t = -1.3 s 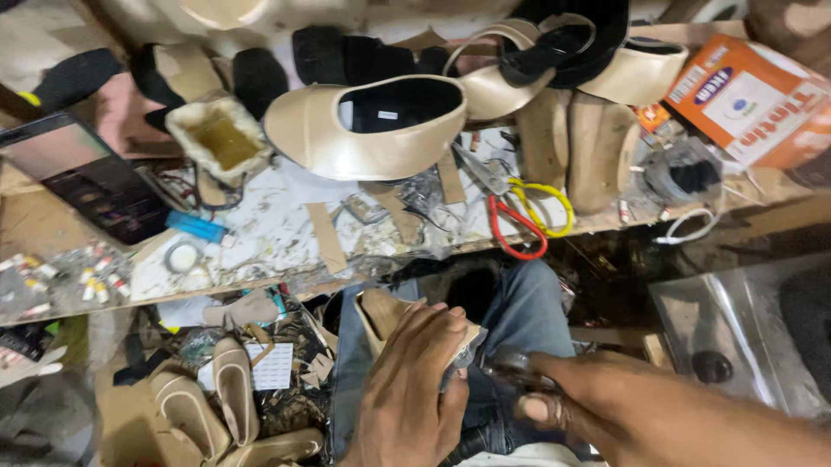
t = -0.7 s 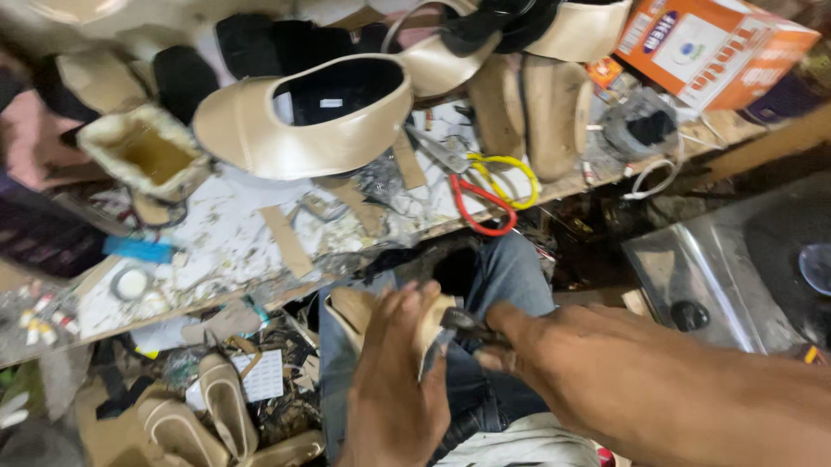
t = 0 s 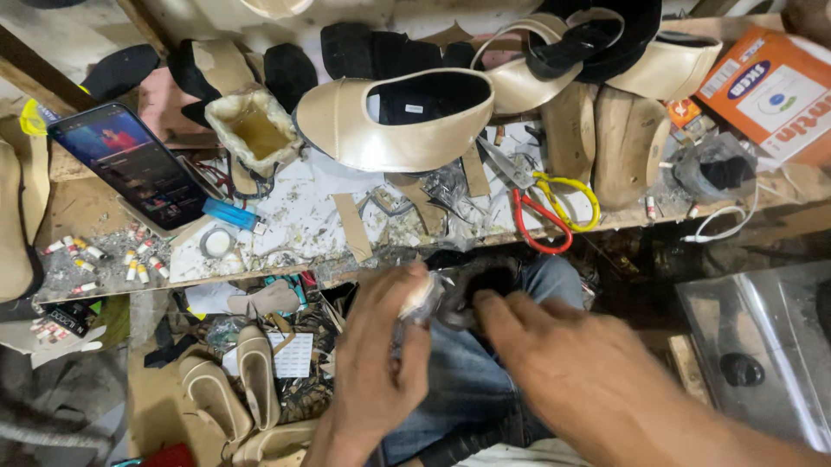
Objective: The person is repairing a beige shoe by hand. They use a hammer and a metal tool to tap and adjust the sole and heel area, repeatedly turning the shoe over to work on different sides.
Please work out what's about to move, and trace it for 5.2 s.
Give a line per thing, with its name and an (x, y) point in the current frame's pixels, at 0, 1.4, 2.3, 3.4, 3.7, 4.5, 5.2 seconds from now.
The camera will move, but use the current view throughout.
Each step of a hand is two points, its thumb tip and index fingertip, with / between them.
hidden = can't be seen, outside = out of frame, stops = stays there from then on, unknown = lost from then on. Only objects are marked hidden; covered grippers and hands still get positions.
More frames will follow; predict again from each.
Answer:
beige shoe on a wooden last: (415, 301) (374, 306) (352, 315) (358, 311) (397, 311) (399, 301) (508, 323)
dark metal pincers: (465, 301) (411, 316) (396, 282) (499, 184) (520, 152) stops
cobbler's hammer with black-wrapped wooden handle: (452, 445) (452, 445) (452, 445) (452, 445) (462, 448) (488, 454) (649, 306)
left hand: (407, 318)/(408, 270) (369, 318)/(370, 258) (336, 302)/(348, 274) (329, 290)/(326, 262) (399, 308)/(393, 283) (376, 250)/(379, 245) (517, 247)/(515, 240)
right hand: (530, 364)/(499, 309) (436, 343)/(429, 309) (365, 307)/(373, 293) (491, 209)/(505, 169) (508, 217)/(511, 187) (540, 430)/(508, 415) (607, 290)/(601, 243)

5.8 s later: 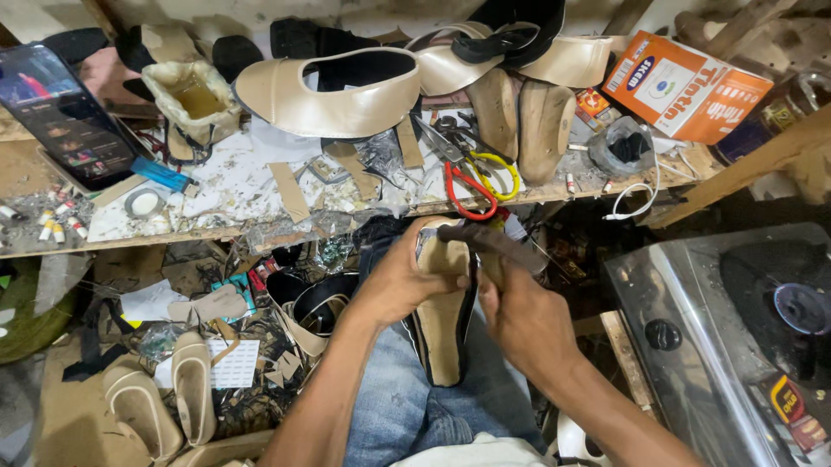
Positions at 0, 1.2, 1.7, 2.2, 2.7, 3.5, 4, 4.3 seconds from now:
beige shoe on a wooden last: (441, 305) (433, 308) (404, 307) (374, 350) (429, 356) (379, 335) (415, 363) (412, 366)
cobbler's hammer with black-wrapped wooden handle: (491, 259) (486, 278) (445, 423) (388, 414) stops
left hand: (450, 279)/(453, 225) (447, 285)/(433, 239) (408, 285)/(382, 231) (288, 319)/(253, 268) (320, 323)/(356, 299) (345, 329)/(350, 315) (366, 356)/(382, 355) (354, 339)/(385, 333)
right hand: (487, 288)/(503, 264) (484, 303)/(491, 271) (461, 411)/(468, 381) (495, 349)/(443, 343) (508, 342)/(475, 341) (437, 333)/(436, 316) (460, 337)/(439, 342) (462, 334)/(433, 337)

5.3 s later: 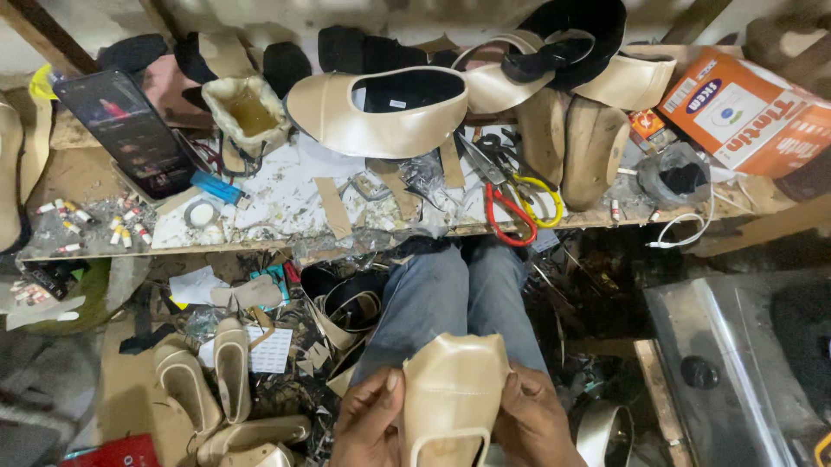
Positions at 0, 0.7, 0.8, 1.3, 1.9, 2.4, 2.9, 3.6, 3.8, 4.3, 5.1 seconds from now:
beige shoe on a wooden last: (452, 402) (399, 311) (398, 309) (388, 328) (388, 314) (409, 305) (399, 318) (411, 311) (410, 317) (397, 314) (391, 356)
dark metal pincers: (497, 158) (497, 158) (497, 158) (497, 158) (498, 154) (571, 178) (434, 301) (441, 315) (474, 331) (428, 318) (404, 389)
left hand: (391, 376)/(407, 375) (439, 378)/(462, 351) (436, 366)/(456, 340) (419, 352)/(406, 291) (387, 301)/(363, 274) (414, 302)/(389, 270) (417, 315)/(391, 272) (397, 302)/(386, 289) (402, 320)/(395, 282) (390, 310)/(379, 267) (367, 422)/(352, 358)
right hand: (512, 376)/(476, 368) (468, 302)/(447, 264) (454, 306)/(433, 263) (449, 337)/(417, 319) (506, 171)/(514, 146) (549, 224)/(542, 213) (471, 326)/(452, 303) (478, 341)/(468, 321) (462, 339)/(459, 319) (422, 336)/(427, 326) (414, 404)/(417, 382)

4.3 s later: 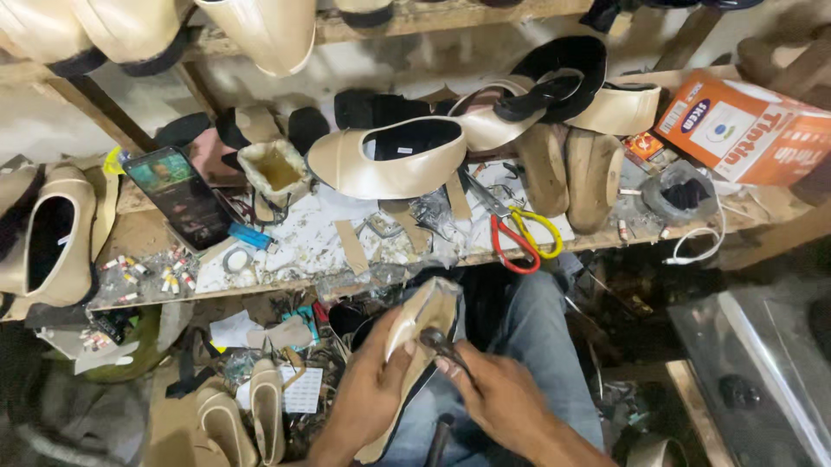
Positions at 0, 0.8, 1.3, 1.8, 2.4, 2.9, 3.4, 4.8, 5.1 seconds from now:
beige shoe on a wooden last: (415, 348) (413, 390) (435, 338) (425, 340) (416, 336) (416, 353) (439, 368) (478, 244) (489, 257)
dark metal pincers: (445, 350) (418, 438) (450, 399) (415, 390) (412, 399) (426, 412) outside stops
left hand: (409, 344)/(397, 304) (392, 458)/(377, 394) (415, 399)/(400, 351) (403, 394)/(388, 351) (396, 365)/(387, 334) (391, 396)/(375, 346) (403, 442)/(388, 383) (432, 285)/(436, 219) (450, 298)/(448, 236)
right hand: (441, 368)/(446, 359) (437, 438)/(441, 416) (463, 408)/(464, 390) (441, 405)/(448, 394) (440, 404)/(433, 387) (439, 412)/(444, 394) (520, 341)/(495, 336) (536, 183)/(527, 218) (562, 202)/(543, 224)

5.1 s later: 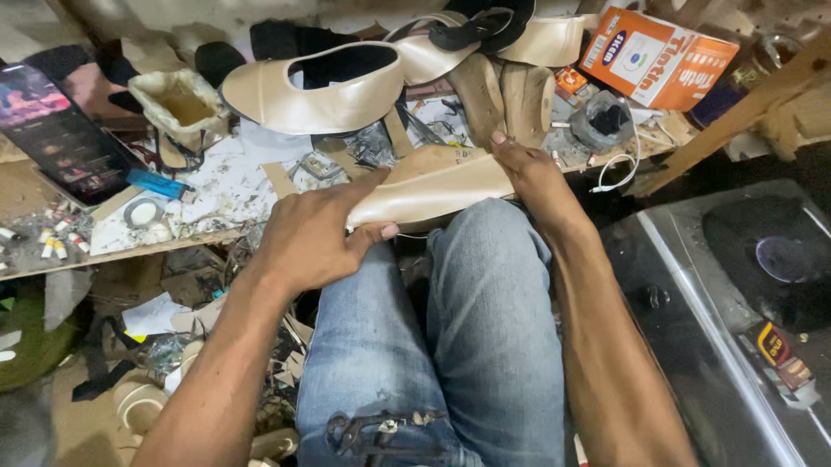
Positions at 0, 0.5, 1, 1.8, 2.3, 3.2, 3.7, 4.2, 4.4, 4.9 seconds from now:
beige shoe on a wooden last: (428, 188) (437, 189) (365, 130) (527, 247) (820, 322) outside (786, 267) (461, 253) (446, 264) (442, 266)
left hand: (392, 229)/(385, 167) (403, 235)/(384, 174) (288, 173)/(311, 123) (420, 192)/(424, 192) (457, 171)/(436, 149) (501, 227)/(502, 221) (518, 241)/(516, 227) (472, 202)/(458, 175) (452, 221)/(436, 190) (434, 210)/(426, 196)
right hand: (495, 128)/(478, 155) (502, 133)/(488, 143) (454, 244)/(494, 170) (543, 315)/(558, 279) (830, 353)/outside outside (763, 271)/(789, 268) (517, 246)/(498, 228) (506, 232)/(473, 218) (430, 112)/(429, 106)

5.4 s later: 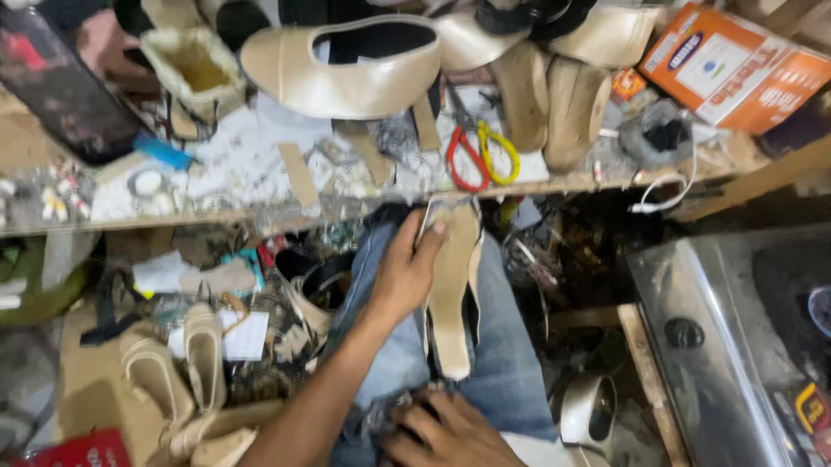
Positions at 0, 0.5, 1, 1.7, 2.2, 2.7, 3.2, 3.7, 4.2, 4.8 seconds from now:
beige shoe on a wooden last: (452, 285) (459, 285) (488, 304) (480, 306) (476, 312) (486, 313) (490, 319) (468, 325) (451, 328) (408, 341)
dark metal pincers: (396, 418) (462, 350) (517, 274) (505, 275) (502, 264) (517, 265) (524, 262) (490, 282) (520, 320) (490, 323)
left hand: (439, 225)/(444, 216) (436, 218)/(455, 209) (484, 243)/(505, 232) (488, 269)/(490, 243) (479, 265)/(485, 240) (491, 277)/(490, 250) (504, 280)/(504, 255) (487, 260)/(499, 259) (456, 378)/(457, 311) (453, 402)/(445, 332)
right hand: (401, 466)/(386, 434) (475, 356)/(471, 336) (543, 313)/(542, 281) (548, 298)/(538, 274) (545, 288)/(535, 268) (563, 307)/(549, 276) (575, 313)/(564, 277) (540, 327)/(536, 305) (476, 332)/(485, 296) (458, 344)/(458, 311)

